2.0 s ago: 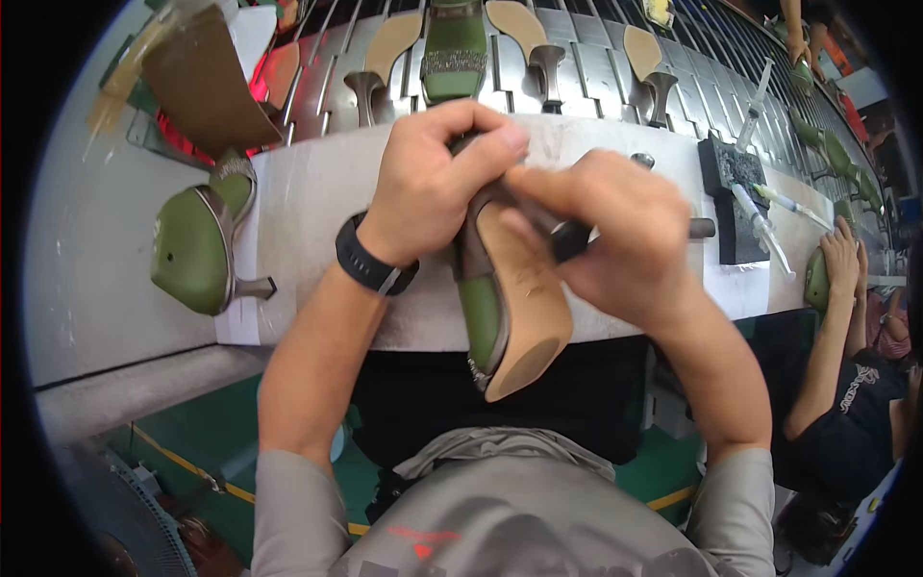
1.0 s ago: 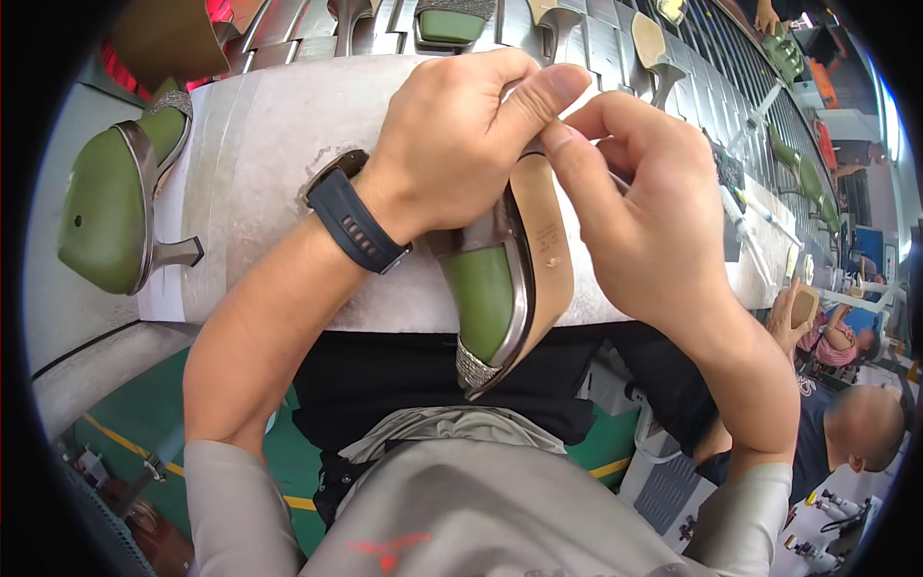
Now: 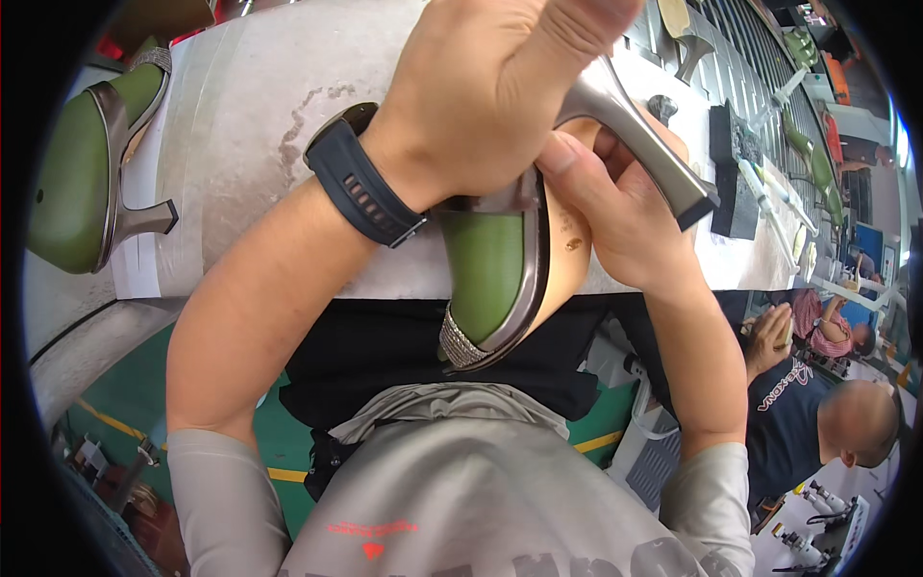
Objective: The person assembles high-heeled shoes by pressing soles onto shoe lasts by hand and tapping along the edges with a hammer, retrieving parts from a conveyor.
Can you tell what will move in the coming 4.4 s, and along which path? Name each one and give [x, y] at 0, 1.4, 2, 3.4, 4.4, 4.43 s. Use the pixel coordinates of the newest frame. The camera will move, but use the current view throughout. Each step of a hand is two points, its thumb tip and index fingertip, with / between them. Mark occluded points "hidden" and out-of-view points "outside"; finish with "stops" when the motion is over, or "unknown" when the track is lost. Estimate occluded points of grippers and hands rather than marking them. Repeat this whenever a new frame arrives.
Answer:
green high-heeled shoe on last with metallic heel: [512, 209] [520, 208] [520, 199] [465, 189] [496, 172] [496, 173]
left hand: [720, 6]/[620, 63] outside/[609, 72] [646, 51]/[581, 64] [467, 282]/[456, 174] [460, 272]/[477, 137] [462, 272]/[478, 141]
right hand: [528, 148]/[540, 129] [552, 187]/[544, 111] [529, 157]/[530, 115] [472, 251]/[492, 129] [505, 228]/[513, 106] [505, 229]/[514, 107]

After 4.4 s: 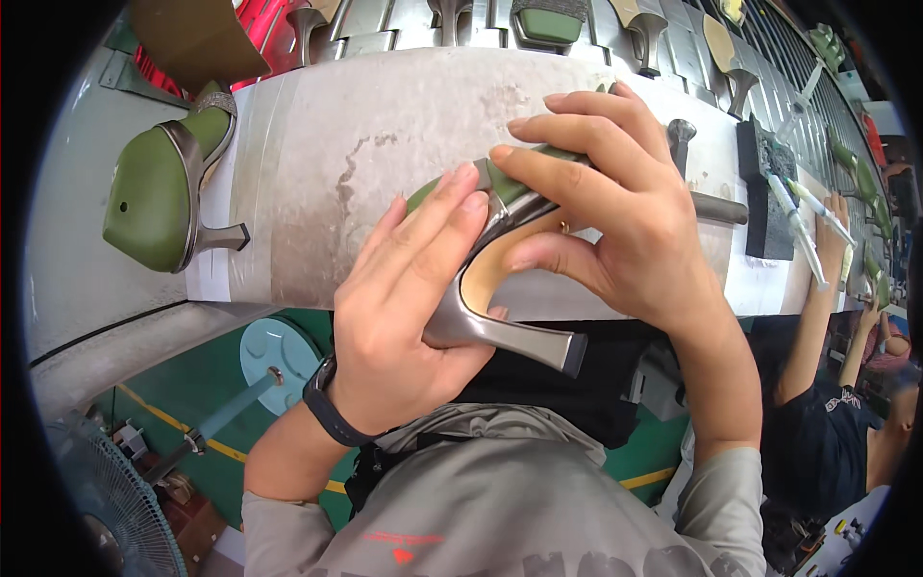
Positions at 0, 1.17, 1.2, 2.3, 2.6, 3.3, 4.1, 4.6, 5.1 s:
green high-heeled shoe on last with metallic heel: [505, 209] [497, 206] [495, 205] [526, 209] [522, 215] [539, 224] [528, 215] [528, 234] [523, 237]
dark cobbler's hammer: [692, 202] [692, 202] [692, 202] [692, 202] [692, 202] [738, 269] [730, 150] [725, 197] [565, 397]
left hand: [484, 298]/[483, 183] [497, 305]/[510, 228] [497, 298]/[504, 223] [499, 263]/[518, 147] [496, 274]/[505, 151] [546, 265]/[582, 116] [528, 289]/[575, 144] [533, 278]/[559, 116] [528, 279]/[551, 126]
right hand: [515, 259]/[513, 151] [523, 283]/[528, 194] [522, 277]/[527, 183] [537, 255]/[554, 152] [556, 229]/[581, 120] [669, 260]/[668, 211] [664, 211]/[648, 168] [647, 257]/[640, 208] [509, 361]/[530, 313]

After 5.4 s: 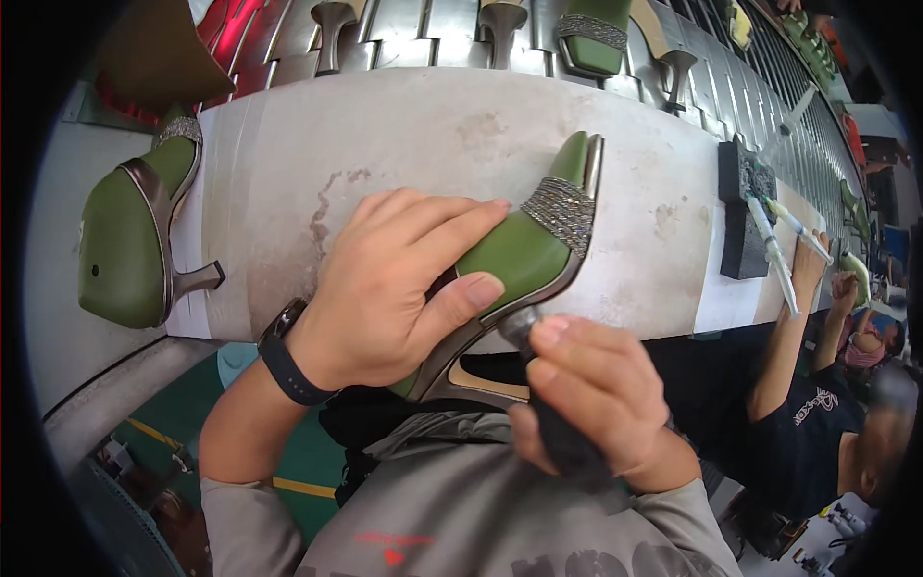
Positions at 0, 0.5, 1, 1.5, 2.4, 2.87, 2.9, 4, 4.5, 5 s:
green high-heeled shoe on last with metallic heel: [498, 274] [497, 267] [479, 277] [498, 281] [520, 253] [476, 142] [464, 203] [392, 250] [379, 252] [374, 248]
dark cobbler's hammer: [562, 426] [506, 431] [521, 432] [507, 430] [721, 247] [679, 178] [681, 187] [606, 458] [620, 400] [521, 479]
left hand: [491, 288]/[490, 200] [501, 293]/[490, 209] [469, 252]/[482, 200] [481, 262]/[489, 208] [531, 287]/[533, 159] [630, 273]/outside [616, 295]/outside [478, 359]/[420, 339] [469, 355]/[427, 329] [436, 348]/[433, 332]
right hand: [523, 387]/[548, 352] [494, 407]/[495, 392] [490, 404]/[498, 375] [491, 407]/[504, 375] [630, 231]/[629, 200] [636, 144]/[623, 131] [636, 155]/[622, 140] [535, 429]/[536, 391] [552, 387]/[544, 328] [488, 448]/[482, 414]

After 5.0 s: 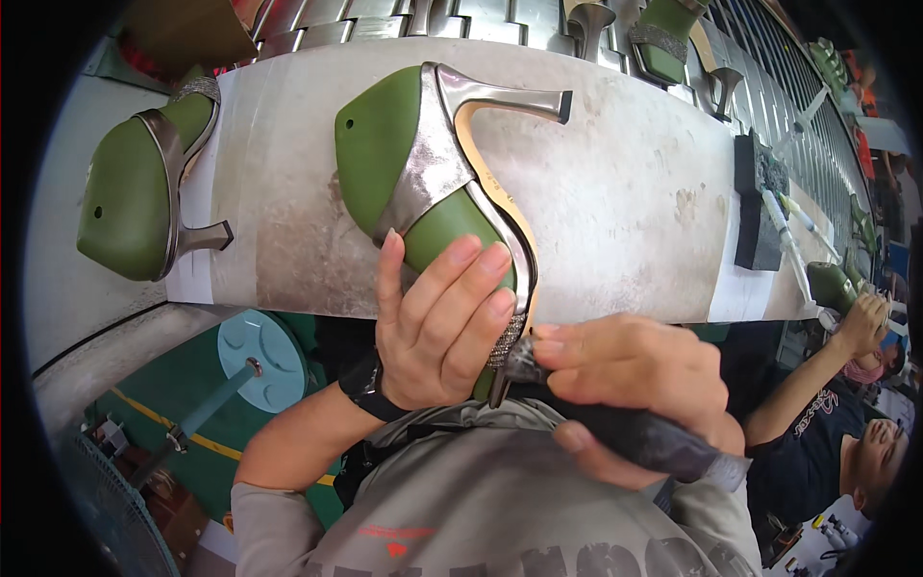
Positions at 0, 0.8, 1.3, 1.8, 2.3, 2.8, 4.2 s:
green high-heeled shoe on last with metallic heel: [440, 202] [443, 191] [450, 191] [452, 226] [448, 267] [446, 244] [445, 202]
dark cobbler's hammer: [627, 430] [671, 284] [611, 447] [684, 281] [615, 161] [595, 137] [541, 95]
left hand: [495, 312]/[504, 291] [529, 324]/[495, 271] [494, 297]/[502, 270] [520, 331]/[499, 291] [511, 347]/[516, 323] [498, 323]/[501, 308] [509, 321]/[491, 287]
right hand: [557, 414]/[562, 374] [619, 291]/[630, 237] [542, 430]/[555, 385] [624, 286]/[610, 244] [534, 138]/[522, 134] [617, 61]/[577, 88] [492, 23]/[501, 72]

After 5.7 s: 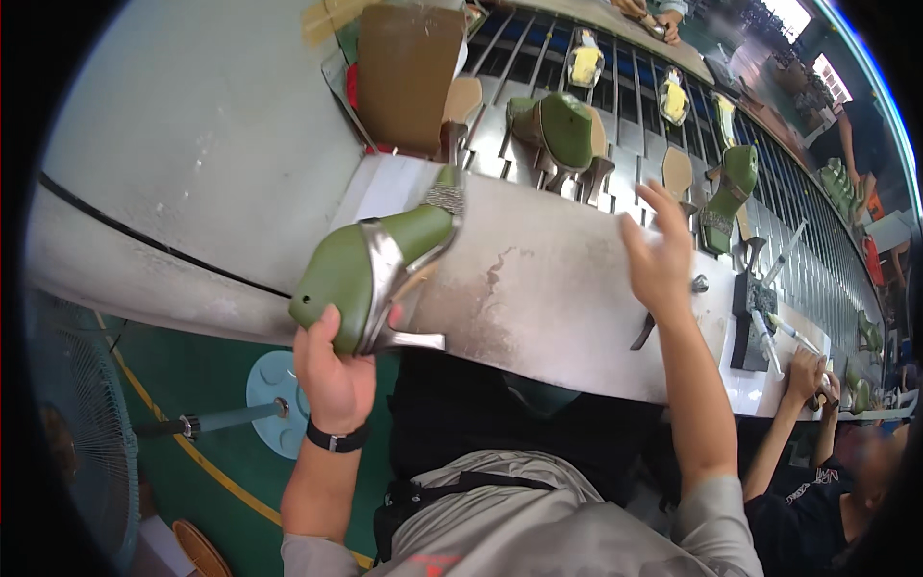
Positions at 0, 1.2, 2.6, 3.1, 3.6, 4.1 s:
green high-heeled shoe on last with metallic heel: [375, 267] [518, 343] [522, 366] [512, 349] [486, 132] [521, 87]
dark cobbler's hammer: [663, 306] [618, 413] [601, 415] [651, 393] [654, 333] [654, 333]
left hand: [326, 300]/[345, 265] [463, 392]/[473, 333] [467, 425]/[469, 372] [459, 404]/[470, 358] [489, 118]/[475, 103] [531, 82]/[504, 60]
right hand: [626, 214]/[641, 185] [599, 396]/[622, 360] [582, 409]/[597, 373] [641, 373]/[646, 340] unknown

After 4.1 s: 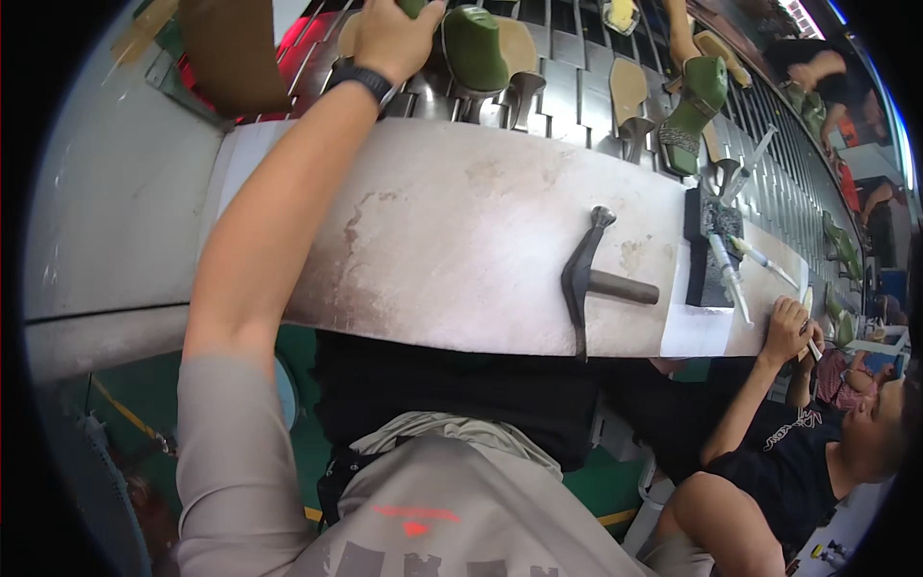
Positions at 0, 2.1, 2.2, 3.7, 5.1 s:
green high-heeled shoe on last with metallic heel: [414, 9] [437, 1] stops
green last with rhinestone-strap upper, no sole: hidden [468, 282] [445, 286] [338, 200] [319, 302]
tan sole with attached heel: [629, 104] [533, 310] [519, 318] [489, 188] [592, 220]
left hand: [426, 1]/outside [473, 250]/[486, 206] [444, 266]/[447, 222] [282, 175]/[337, 133] [258, 240]/[332, 99]

